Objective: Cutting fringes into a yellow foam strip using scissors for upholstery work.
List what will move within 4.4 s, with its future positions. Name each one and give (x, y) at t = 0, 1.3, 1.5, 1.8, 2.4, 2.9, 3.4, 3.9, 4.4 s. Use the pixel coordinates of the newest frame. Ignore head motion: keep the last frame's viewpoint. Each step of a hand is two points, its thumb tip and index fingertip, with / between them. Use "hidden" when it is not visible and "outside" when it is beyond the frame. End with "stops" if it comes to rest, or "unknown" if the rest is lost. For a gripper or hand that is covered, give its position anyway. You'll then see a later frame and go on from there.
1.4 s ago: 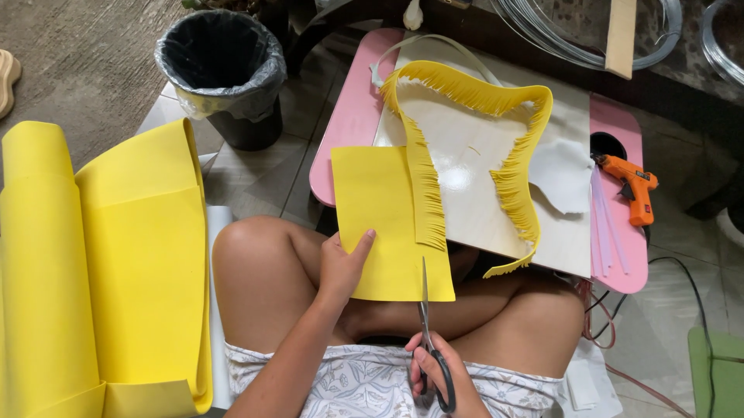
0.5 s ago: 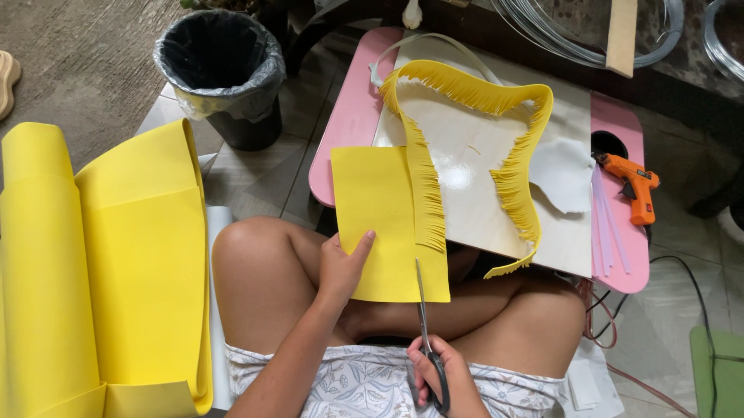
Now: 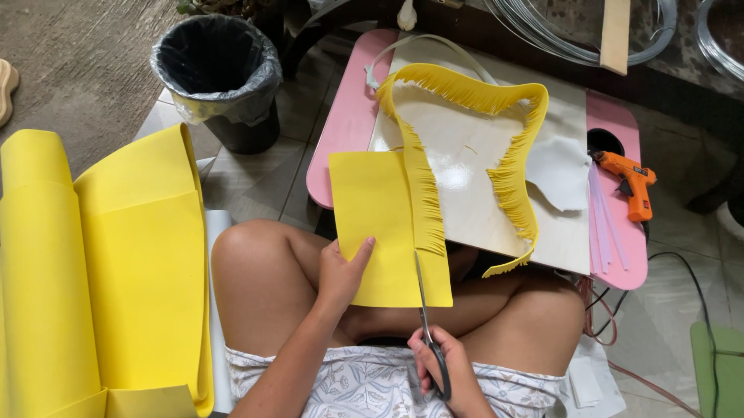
black-handled scissors: (425, 330) (444, 377) (454, 370) (464, 284) (459, 233) (458, 249) (459, 251) (476, 250) (471, 247)
yellow foam sheet: (385, 230) (342, 310) (334, 300) (411, 180) (435, 103) (436, 129) (433, 134) (457, 179) (450, 177)
left hand: (370, 243)/(368, 243) (277, 286)/(314, 266) (246, 305)/(300, 278) (317, 209)/(367, 184) (419, 130)/(412, 133) (421, 153)/(416, 154) (420, 161)/(413, 162) (436, 200)/(428, 195) (432, 203)/(424, 198)
right hand: (414, 341)/(410, 347) (447, 403)/(446, 407) (472, 393)/(459, 375) (454, 312)/(451, 305) (445, 247)/(442, 239) (440, 261)/(440, 250) (439, 270)/(441, 262) (460, 268)/(453, 247) (451, 263)/(451, 250)

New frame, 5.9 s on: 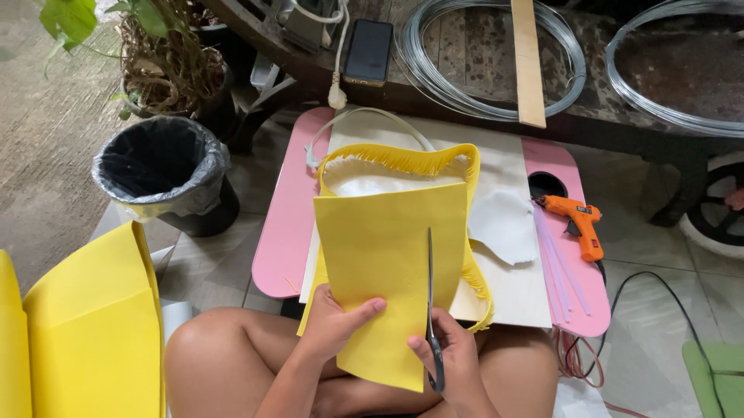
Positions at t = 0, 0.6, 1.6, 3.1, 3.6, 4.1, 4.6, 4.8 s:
black-handled scissors: (430, 313) (433, 311) (417, 271) (517, 319) (492, 324) (515, 311) (512, 262) (480, 254)
yellow foam sheet: (389, 281) (387, 307) (369, 288) (358, 235) stops
short yellow foam strip: hidden hidden (429, 245) (411, 268) (421, 264) (410, 255) (364, 251) (348, 266)
left hand: (380, 306)/(373, 296) (378, 331)/(372, 315) (368, 301)/(360, 294) (352, 260)/(330, 227) (415, 348)/(436, 299) (366, 280)/(382, 254) (280, 261)/(299, 232) (265, 275)/(286, 245)
right hand: (407, 339)/(414, 320) (410, 335)/(414, 316) (395, 287)/(403, 279) (502, 349)/(509, 315) (482, 355)/(482, 324) (503, 337)/(499, 308) (489, 280)/(500, 253) (461, 271)/(470, 248)

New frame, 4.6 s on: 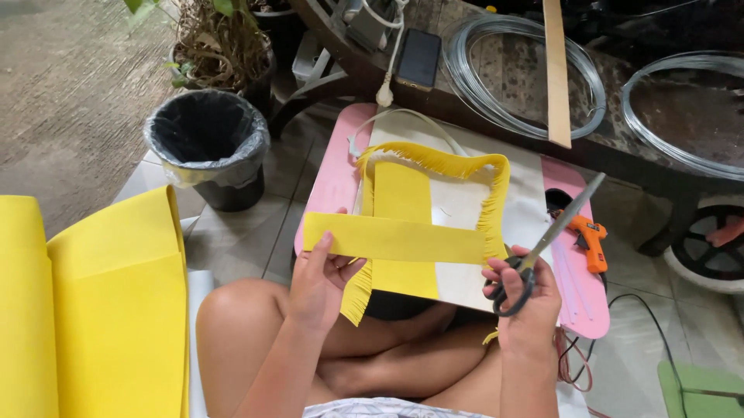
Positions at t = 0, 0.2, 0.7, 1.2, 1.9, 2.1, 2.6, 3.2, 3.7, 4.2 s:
black-handled scissors: (530, 258) (501, 250) (486, 252) (472, 261) (435, 299) (433, 310) (441, 307) stops
short yellow foam strip: (395, 239) (377, 251) (381, 257) (358, 266) (339, 269) (331, 269) (342, 274) (346, 275) stops
left hand: (328, 236)/(343, 213) (312, 248)/(328, 225) (305, 254)/(321, 230) (355, 275)/(348, 242) (411, 251)/(408, 255) (413, 249)/(406, 247) (427, 263)/(420, 260) stops
right hand: (510, 271)/(518, 251) (484, 263)/(490, 245) (473, 264)/(471, 250) (447, 285)/(457, 260) (419, 329)/(418, 304) (433, 351)/(414, 316) (436, 348)/(418, 303) (420, 339)/(418, 316) stops

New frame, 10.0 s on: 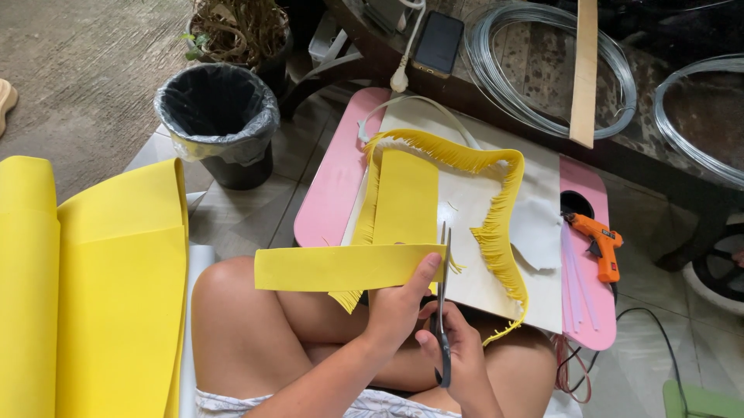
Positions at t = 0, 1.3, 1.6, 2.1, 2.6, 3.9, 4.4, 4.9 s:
right hand: (417, 334)/(421, 316) (421, 342)/(417, 310) (416, 337)/(419, 314) (419, 334)/(423, 318) (422, 342)/(421, 312) (426, 346)/(423, 311) (424, 337)/(425, 319) (436, 342)/(429, 314)

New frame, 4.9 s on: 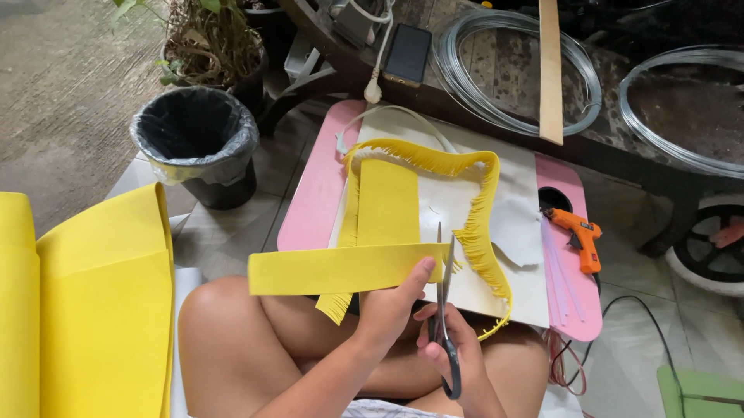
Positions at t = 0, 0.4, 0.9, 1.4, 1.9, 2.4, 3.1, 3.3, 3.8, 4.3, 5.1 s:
black-handled scissors: (442, 311) (440, 310) (438, 309) (438, 297) (440, 272) (445, 274) (455, 291) (459, 300) (469, 317) (460, 292) (459, 299)
short yellow foam strip: (350, 268) (357, 266) (355, 265) (358, 253) (362, 223) (358, 230) (364, 253) (363, 262) (366, 264) (369, 251) (371, 248)
left hand: (428, 264)/(424, 266) (430, 265)/(427, 267) (429, 265)/(425, 263) (429, 252)/(424, 252) (431, 220)/(427, 221) (437, 226)/(431, 227) (450, 252)/(445, 251) (453, 262)/(448, 258) (465, 271)/(458, 266) (459, 253)/(451, 249) (449, 251)/(443, 248)
right hand: (426, 344)/(419, 318) (418, 338)/(417, 318) (415, 333)/(418, 320) (418, 319)/(419, 305) (428, 296)/(419, 277) (426, 302)/(422, 277) (430, 318)/(434, 304) (434, 328)/(436, 313) (449, 357)/(440, 320) (438, 319)/(440, 302) (439, 329)/(436, 303)

